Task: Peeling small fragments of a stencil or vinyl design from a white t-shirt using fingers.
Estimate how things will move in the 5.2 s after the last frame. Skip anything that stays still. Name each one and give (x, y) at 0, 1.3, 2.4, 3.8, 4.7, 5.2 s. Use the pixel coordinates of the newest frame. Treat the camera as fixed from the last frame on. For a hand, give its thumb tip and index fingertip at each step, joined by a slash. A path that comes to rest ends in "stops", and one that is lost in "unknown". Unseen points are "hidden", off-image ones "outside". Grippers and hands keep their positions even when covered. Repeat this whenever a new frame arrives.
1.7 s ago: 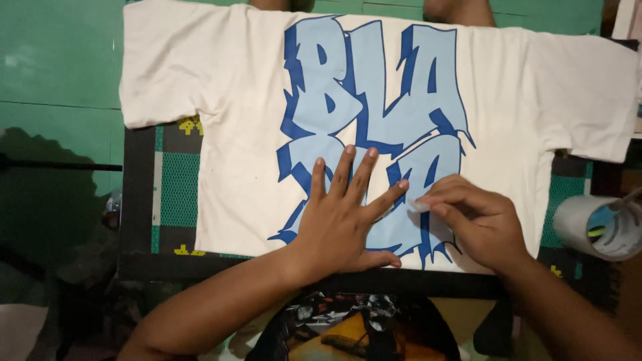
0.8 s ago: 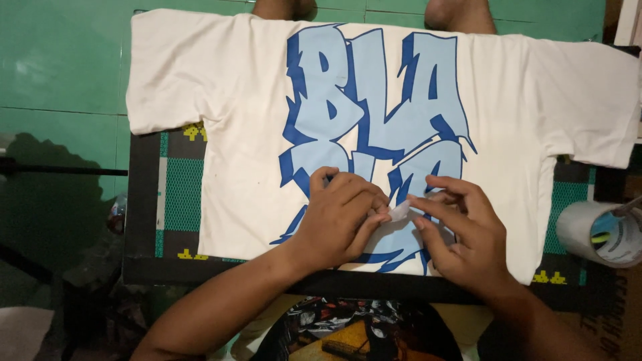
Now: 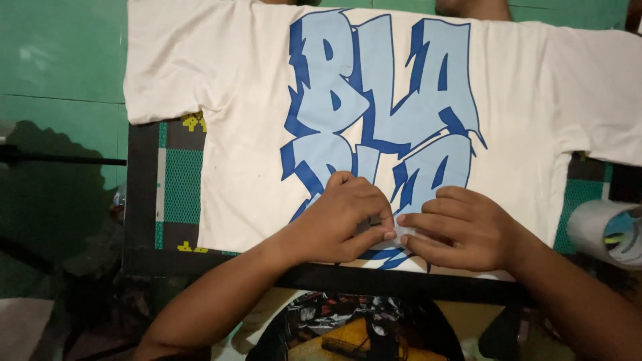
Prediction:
left hand: (394, 234)/(385, 230) (400, 253)/(412, 179) (405, 259)/(416, 177) (408, 259)/(423, 171) (402, 257)/(421, 173) (400, 269)/(420, 174)
right hand: (408, 232)/(406, 242) (409, 241)/(399, 231) (400, 252)/(397, 231) (399, 241)/(396, 229) (404, 244)/(390, 228) (404, 233)/(395, 228)

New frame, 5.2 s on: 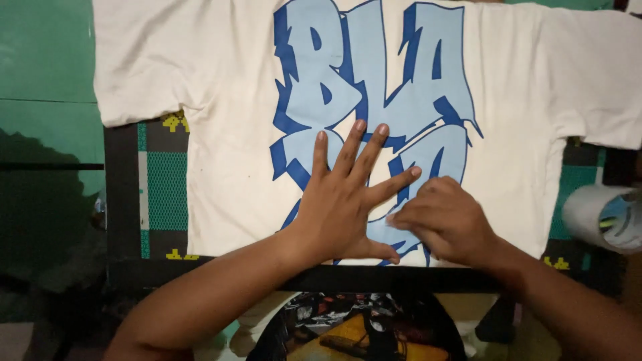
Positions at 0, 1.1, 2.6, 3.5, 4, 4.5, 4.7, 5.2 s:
small piece of clear tape: (389, 221) (421, 202) (392, 212) (401, 213) (396, 214) (397, 218) (393, 218) (394, 228)
left hand: (400, 263)/(418, 165) (400, 267)/(417, 167) (394, 252)/(396, 201) (390, 250)/(391, 205) (401, 240)/(410, 184) (388, 260)/(437, 173) (386, 260)/(438, 172) (383, 264)/(433, 173)
right hand: (402, 226)/(394, 221) (440, 206)/(431, 203) (407, 238)/(393, 215) (413, 220)/(422, 196) (400, 210)/(410, 207) (404, 207)/(405, 209) (399, 206)/(406, 213) (403, 227)/(409, 228)

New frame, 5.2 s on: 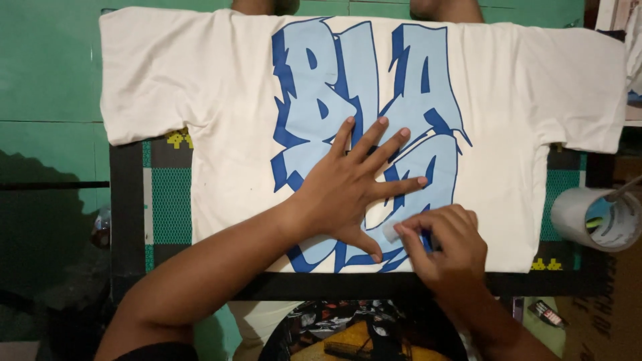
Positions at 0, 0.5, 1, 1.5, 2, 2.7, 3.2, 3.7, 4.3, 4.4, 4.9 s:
small piece of clear tape: (391, 232) (385, 212) (388, 223) (413, 246) (434, 213) (455, 207) (452, 206) (411, 224) (373, 223) (373, 224) (378, 225)
left hand: (382, 268)/(425, 177) (377, 267)/(424, 176) (377, 270)/(423, 177) (378, 269)/(423, 182) (367, 252)/(379, 193) (382, 265)/(386, 231) (373, 255)/(363, 243) (394, 249)/(377, 184) (390, 248)/(376, 178) (391, 246)/(377, 177) (394, 255)/(376, 179)
right hand: (400, 230)/(406, 231) (390, 213)/(396, 228) (398, 226)/(406, 228) (420, 248)/(426, 265) (446, 214)/(460, 207) (463, 209)/(475, 190) (447, 218)/(461, 203) (421, 239)/(413, 233) (375, 243)/(374, 231) (377, 243)/(375, 232) (391, 230)/(382, 227)

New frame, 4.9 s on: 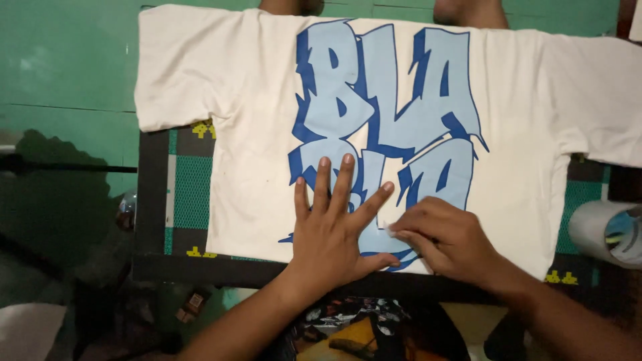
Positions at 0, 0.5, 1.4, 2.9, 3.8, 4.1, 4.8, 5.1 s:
small piece of clear tape: (388, 229) (381, 224) (389, 224) (382, 223) (380, 221) (381, 225) (414, 226) (403, 215)
left hand: (403, 259)/(389, 182) (402, 252)/(388, 181) (402, 268)/(397, 175) (403, 268)/(376, 158) (404, 266)/(391, 169) (405, 267)/(390, 167) (418, 250)/(395, 168) (423, 249)/(411, 171)
right hand: (402, 235)/(392, 231) (392, 239)/(386, 231) (401, 233)/(396, 227) (385, 227)/(407, 223) (390, 231)/(385, 219) (390, 240)/(385, 230) (422, 232)/(421, 224) (410, 223)/(417, 224)

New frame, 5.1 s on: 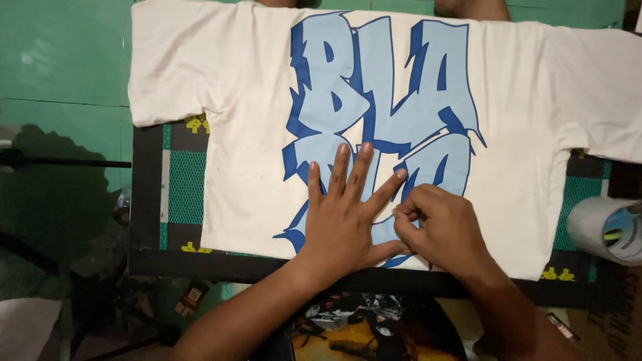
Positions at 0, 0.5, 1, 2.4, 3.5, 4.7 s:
left hand: (415, 245)/(401, 167) (411, 242)/(398, 167) (411, 242)/(397, 165) (410, 248)/(398, 167) (404, 243)/(399, 171) (402, 243)/(391, 175)

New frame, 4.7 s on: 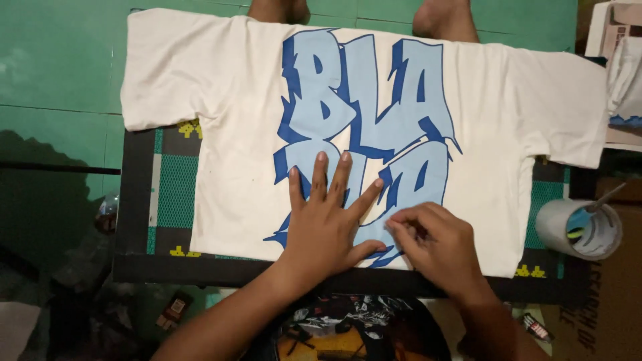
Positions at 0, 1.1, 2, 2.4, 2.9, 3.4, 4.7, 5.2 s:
small piece of clear tape: (387, 225) (383, 216) (400, 217) (382, 216) (384, 216) (387, 215) (378, 212) (379, 215)
left hand: (389, 244)/(378, 179) (388, 243)/(379, 178) (385, 249)/(379, 177) (393, 243)/(388, 173) stops
right hand: (393, 230)/(394, 226) (390, 224)/(391, 218) (405, 224)/(407, 217) (390, 222)/(392, 219) (385, 221)/(388, 216) (392, 221)/(395, 216) (389, 225)/(379, 212) (382, 231)/(378, 219)

